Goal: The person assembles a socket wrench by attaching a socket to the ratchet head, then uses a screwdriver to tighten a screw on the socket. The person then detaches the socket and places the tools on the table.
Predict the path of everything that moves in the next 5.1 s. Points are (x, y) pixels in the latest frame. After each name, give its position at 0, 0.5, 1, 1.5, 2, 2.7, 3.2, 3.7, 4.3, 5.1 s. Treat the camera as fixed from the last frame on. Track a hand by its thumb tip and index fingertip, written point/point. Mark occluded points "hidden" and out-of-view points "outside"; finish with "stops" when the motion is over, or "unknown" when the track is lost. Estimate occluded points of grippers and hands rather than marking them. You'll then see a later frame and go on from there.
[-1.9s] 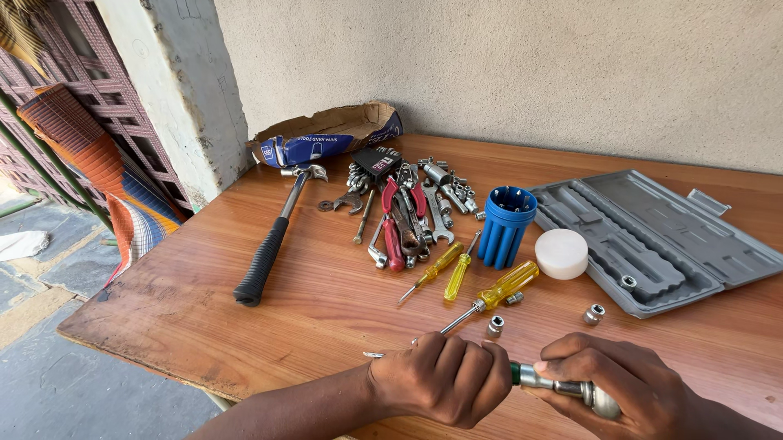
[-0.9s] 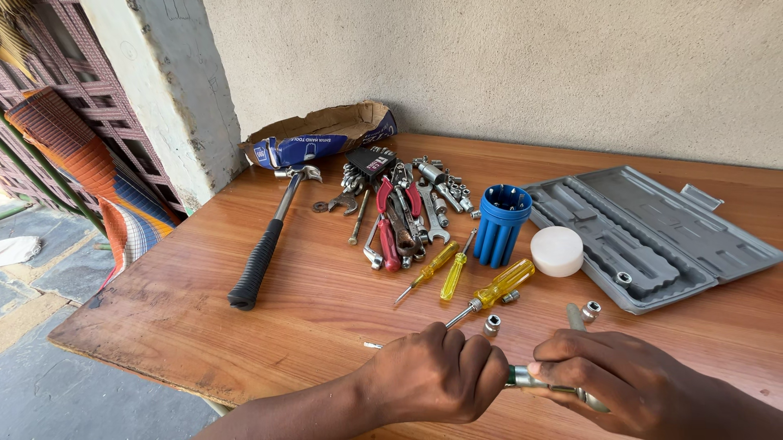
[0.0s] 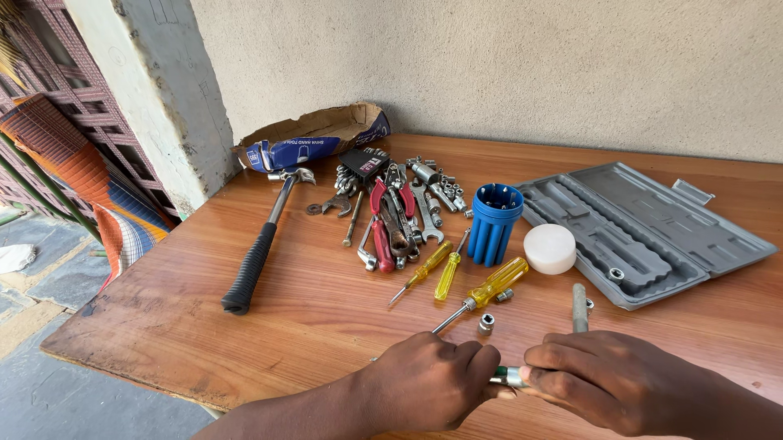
silver ratchet wrench with socket: (580, 354) (583, 348) (576, 352) (580, 355) (590, 382) (593, 263) (589, 275) stops
green-handled tester screwdriver: (495, 374) (492, 380) (490, 402) (482, 386) (492, 378) (500, 280) (505, 287) (511, 294) (501, 294) (499, 297)
left hand: (495, 392)/(471, 373) (493, 405)/(475, 380) (485, 424)/(469, 400) (491, 411)/(477, 395) (496, 393)/(489, 363) (512, 305)/(494, 268) (499, 306)/(504, 276) (498, 307)/(503, 282) (493, 289)/(504, 260) (484, 291)/(498, 257)
right hand: (555, 402)/(535, 377) (550, 413)/(537, 388) (547, 436)/(528, 396) (547, 433)/(532, 402) (545, 398)/(556, 378) (579, 235)/(572, 247) (570, 257)/(572, 268) (565, 265)/(566, 275) (574, 263)/(568, 271) (575, 261)/(572, 271)

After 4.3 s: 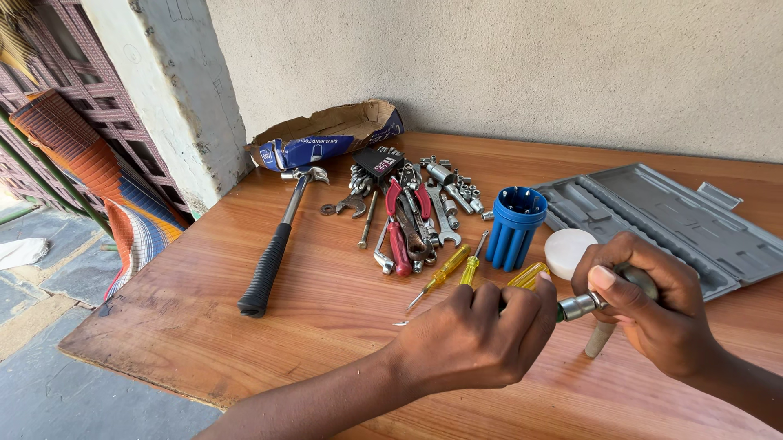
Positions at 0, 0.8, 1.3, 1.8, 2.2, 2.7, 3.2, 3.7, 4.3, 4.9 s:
silver ratchet wrench with socket: (626, 292) (628, 292) (627, 294) (628, 295) (625, 307) (628, 326) (627, 344) (618, 351) (634, 354) (641, 355)
green-handled tester screwdriver: (532, 312) (529, 314) (505, 314) (506, 316) (509, 321) (520, 329) (535, 336) (542, 359) (534, 382) (535, 362)
left hand: (523, 305)/(535, 275) (513, 307)/(528, 271) (513, 302)/(528, 270) (512, 305)/(522, 279) (511, 315)/(509, 301) (532, 339)/(513, 329) (518, 342)/(506, 339) (546, 386)/(520, 366) (538, 386)/(512, 408) (544, 366)/(521, 383)
right hand: (606, 277)/(599, 285) (607, 275)/(603, 285) (600, 280)/(596, 288) (592, 283)/(595, 288) (584, 285)/(606, 298) (585, 297)/(611, 315) (578, 315)/(611, 328) (585, 347)/(621, 354) (572, 390)/(623, 398) (580, 361)/(617, 366)

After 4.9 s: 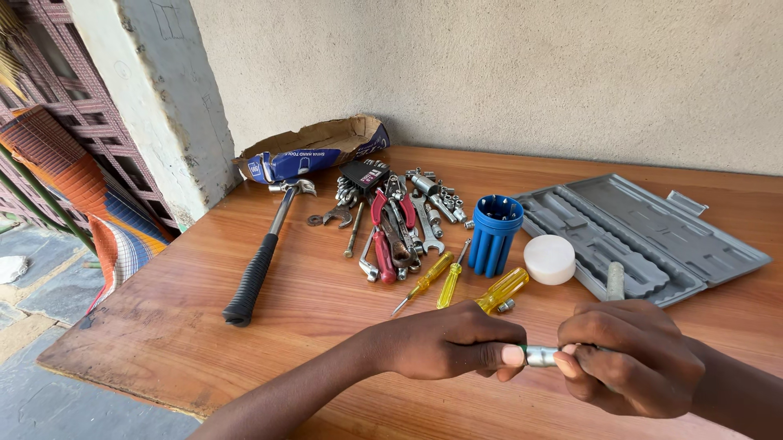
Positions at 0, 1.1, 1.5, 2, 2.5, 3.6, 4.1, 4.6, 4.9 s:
silver ratchet wrench with socket: (609, 345) (606, 324) (603, 318) (603, 315) (594, 302) (579, 299) (585, 310) (583, 314) (585, 302)
green-handled tester screwdriver: (514, 354) (505, 321) (503, 318) (503, 320) (500, 315) (502, 311) (511, 328) (507, 347) (509, 342)
left hand: (521, 357)/(501, 375) (510, 325)/(498, 311) (503, 316)/(494, 306) (505, 316)/(493, 304) (495, 312)/(492, 297) (521, 325)/(505, 295) (534, 342)/(528, 328) (533, 324)/(542, 354) (533, 318)/(528, 348)
right hand: (555, 352)/(588, 355) (559, 299)/(580, 309) (556, 292)/(577, 302) (557, 289)/(580, 301) (549, 279)/(573, 295) (586, 307)/(555, 273) (590, 328)/(559, 285) (582, 335)/(552, 293) (591, 320)/(556, 283)

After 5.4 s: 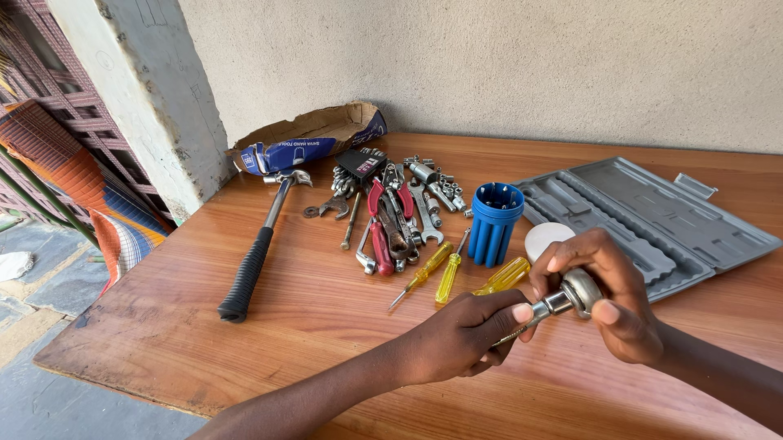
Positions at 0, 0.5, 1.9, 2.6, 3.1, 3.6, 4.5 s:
silver ratchet wrench with socket: (579, 295) (570, 277) (546, 260) (551, 276) (554, 274) (564, 279) (566, 266)
green-handled tester screwdriver: (505, 336) (492, 321) (480, 285) (483, 279) (479, 283) (483, 307) (479, 312)
left hand: (530, 309)/(521, 340) (513, 286)/(510, 324) (505, 301)/(474, 283) (484, 292)/(472, 255) (497, 305)/(472, 265) (507, 335)/(492, 281) (488, 291)/(507, 289)
right hand: (612, 304)/(553, 266) (580, 309)/(532, 288) (537, 286)/(548, 295) (537, 294)/(545, 312) (544, 304)/(544, 286) (564, 303)/(562, 261) (570, 290)/(573, 261)

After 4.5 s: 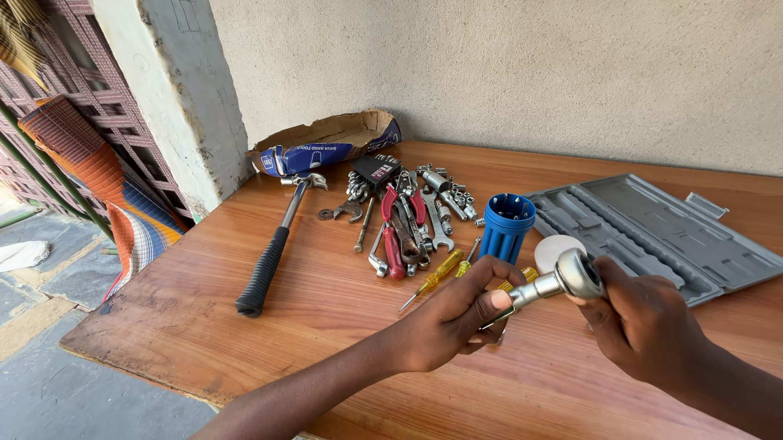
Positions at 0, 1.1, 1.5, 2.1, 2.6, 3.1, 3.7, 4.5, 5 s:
silver ratchet wrench with socket: (580, 276) (572, 275) (566, 268) (616, 392) (593, 268) (545, 255) (548, 262) (558, 275) (548, 270)
green-handled tester screwdriver: (494, 315) (492, 312) (493, 313) (513, 405) (504, 320) (522, 297) (513, 298) (510, 318) (511, 297)
left hand: (504, 295)/(522, 294) (498, 276)/(512, 293) (500, 283)/(509, 296) (545, 384)/(559, 401) (509, 288)/(516, 307) (518, 300)/(516, 291) (511, 305)/(506, 288) (511, 304)/(511, 315) (487, 309)/(490, 283)
right hand: (583, 300)/(587, 271) (572, 302)/(568, 269) (563, 299)/(557, 260) (591, 368)/(624, 361) (590, 295)/(579, 265) (537, 293)/(532, 275) (537, 301)/(542, 284) (548, 315)/(546, 296) (533, 293)/(528, 294)

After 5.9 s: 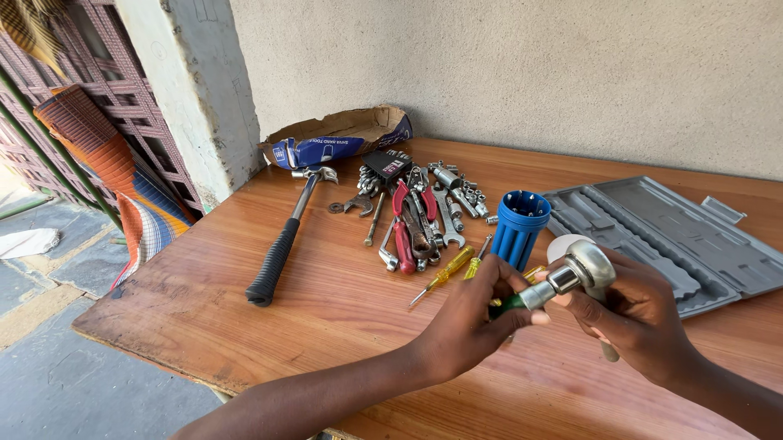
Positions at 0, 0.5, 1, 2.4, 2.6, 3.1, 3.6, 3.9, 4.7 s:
silver ratchet wrench with socket: (590, 271) (576, 289) (576, 280) (566, 272) (577, 287) (583, 311) (585, 367) (632, 349) (632, 349)
green-handled tester screwdriver: (504, 307) (522, 298) (516, 298) (493, 301) (519, 301) (473, 255) (505, 284) (556, 359) (562, 367)
left hand: (537, 323)/(517, 294) (520, 308)/(517, 294) (522, 306)/(521, 290) (519, 305)/(514, 286) (522, 309)/(532, 291) (476, 247)/(484, 252) (512, 295)/(512, 277) (530, 366)/(548, 346) (541, 371)/(548, 356)
right hand: (561, 298)/(554, 277) (560, 306)/(555, 287) (565, 301)/(559, 278) (556, 304)/(557, 302) (570, 313)/(564, 292) (590, 346)/(586, 316) (582, 395)/(581, 360) (580, 388)/(580, 360) (593, 390)/(597, 365)

